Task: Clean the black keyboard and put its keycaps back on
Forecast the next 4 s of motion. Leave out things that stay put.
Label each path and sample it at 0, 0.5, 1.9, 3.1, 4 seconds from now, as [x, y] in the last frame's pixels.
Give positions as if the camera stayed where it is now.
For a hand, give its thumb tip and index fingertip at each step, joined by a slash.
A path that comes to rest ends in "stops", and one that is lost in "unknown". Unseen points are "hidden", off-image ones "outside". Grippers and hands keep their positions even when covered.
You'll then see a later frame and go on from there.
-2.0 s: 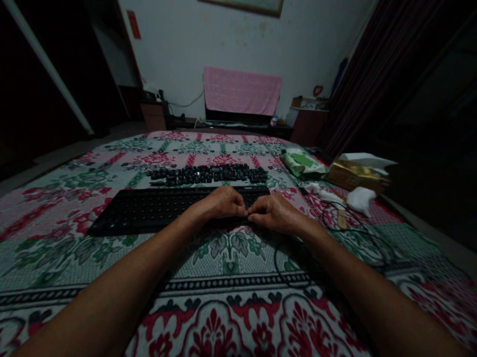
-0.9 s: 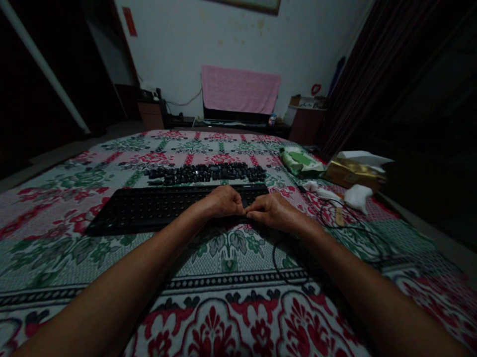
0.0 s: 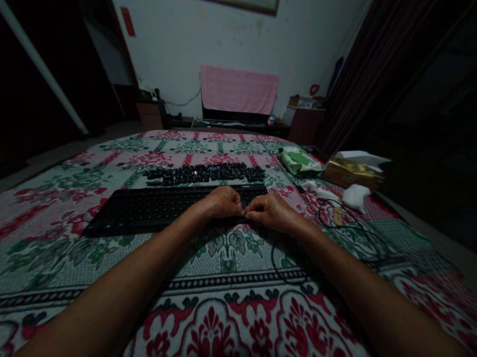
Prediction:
black keycap: [244, 213] [244, 212] [247, 205] [244, 198] [242, 205]
left hand: [243, 213]/[238, 213] [242, 212]/[240, 214] [245, 207]/[239, 211] [244, 194]/[241, 199] [238, 195]/[236, 200]
right hand: [249, 215]/[245, 216] [250, 214]/[245, 215] [251, 210]/[246, 209] [248, 200]/[247, 195] [252, 214]/[247, 210]

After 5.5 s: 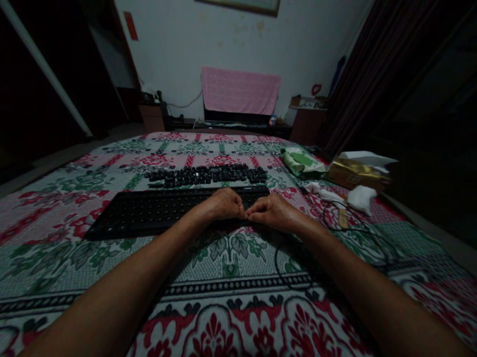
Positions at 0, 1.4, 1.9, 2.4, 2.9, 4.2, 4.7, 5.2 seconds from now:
black keycap: hidden hidden hidden [254, 177] [256, 185] [259, 211] [259, 211] [258, 203]
left hand: [245, 216]/[241, 216] [230, 196]/[231, 193] [230, 196]/[231, 193] [230, 196]/[231, 192] [230, 196]/[231, 192] [253, 214]/[252, 210] [253, 213]/[253, 209] [253, 207]/[254, 202]
right hand: [251, 217]/[246, 217] [264, 184]/[259, 182] [258, 181]/[253, 179] [257, 182]/[254, 181] [260, 187]/[258, 184] [266, 215]/[259, 210] [267, 214]/[261, 210] [268, 208]/[260, 202]

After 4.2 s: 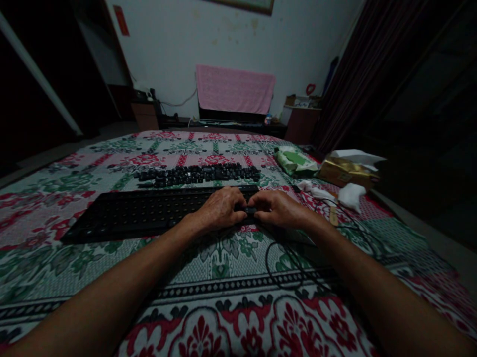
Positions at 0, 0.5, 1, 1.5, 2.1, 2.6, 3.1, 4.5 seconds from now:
left hand: [244, 214]/[244, 209] [244, 213]/[244, 208] [244, 206]/[245, 201] [244, 206]/[245, 202] [242, 217]/[245, 215] [243, 217]/[244, 213] [244, 218]/[244, 214] [230, 196]/[231, 193]
right hand: [257, 214]/[250, 210] [258, 213]/[252, 210] [259, 207]/[252, 202] [259, 207]/[251, 202] [257, 218]/[248, 216] [255, 218]/[247, 215] [255, 216]/[247, 216] [259, 180]/[256, 176]

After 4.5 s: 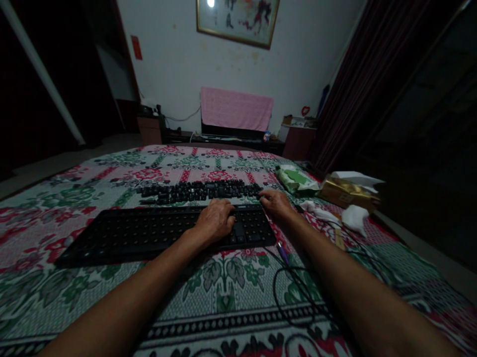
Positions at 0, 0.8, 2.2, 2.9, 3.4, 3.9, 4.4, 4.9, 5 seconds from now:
black keycap: [259, 196] [265, 195] [263, 233] [264, 235] [264, 231] [263, 232] [262, 234] [263, 237] [263, 238]
left hand: [234, 216]/[235, 212] [235, 217]/[235, 213] [257, 236]/[263, 235] [256, 241]/[271, 235] [255, 239]/[261, 237] [255, 240]/[260, 239] [255, 240]/[261, 239] [256, 241]/[264, 239] [257, 243]/[266, 242]
right hand: [262, 199]/[259, 195] [266, 200]/[265, 197] [268, 241]/[265, 236] [270, 239]/[266, 239] [275, 236]/[267, 236] [271, 239]/[265, 236] stops

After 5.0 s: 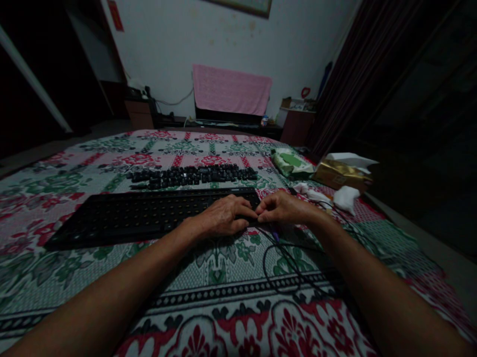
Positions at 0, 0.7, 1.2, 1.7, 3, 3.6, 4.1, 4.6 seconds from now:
black keyboard: [164, 214] [164, 214] [164, 214] [164, 214] [164, 214] [179, 211] [190, 206] [190, 208]
left hand: [248, 223]/[258, 222] [248, 226]/[259, 220] [247, 227]/[251, 217] [248, 227]/[257, 218] [239, 227]/[242, 196] [232, 233]/[231, 191] [242, 225]/[238, 187] [240, 224]/[237, 187]
right hand: [260, 221]/[258, 218] [260, 221]/[257, 217] [260, 221]/[257, 217] [261, 222]/[258, 218] [260, 214]/[259, 217] [266, 202]/[262, 202] [272, 197]/[267, 193] [272, 198]/[268, 193]

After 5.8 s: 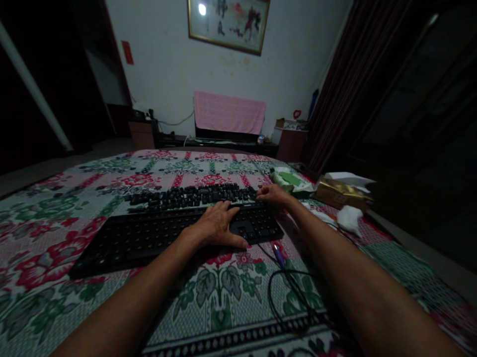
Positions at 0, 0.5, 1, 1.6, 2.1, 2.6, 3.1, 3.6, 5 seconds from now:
black keycap: [257, 195] [272, 209] [272, 213] [272, 218] [278, 223] [277, 225] stops
left hand: [247, 247]/[240, 209] [252, 237]/[246, 206] [266, 213]/[271, 211] [271, 214]/[274, 208] [264, 215]/[270, 212] [264, 220]/[270, 219] [268, 224]/[275, 223] [268, 225]/[276, 220] [267, 225]/[274, 224]
right hand: [258, 199]/[259, 199] [275, 211]/[276, 210] [276, 220]/[276, 217] [279, 228]/[267, 217] [287, 231]/[275, 219] [287, 236]/[276, 226] stops

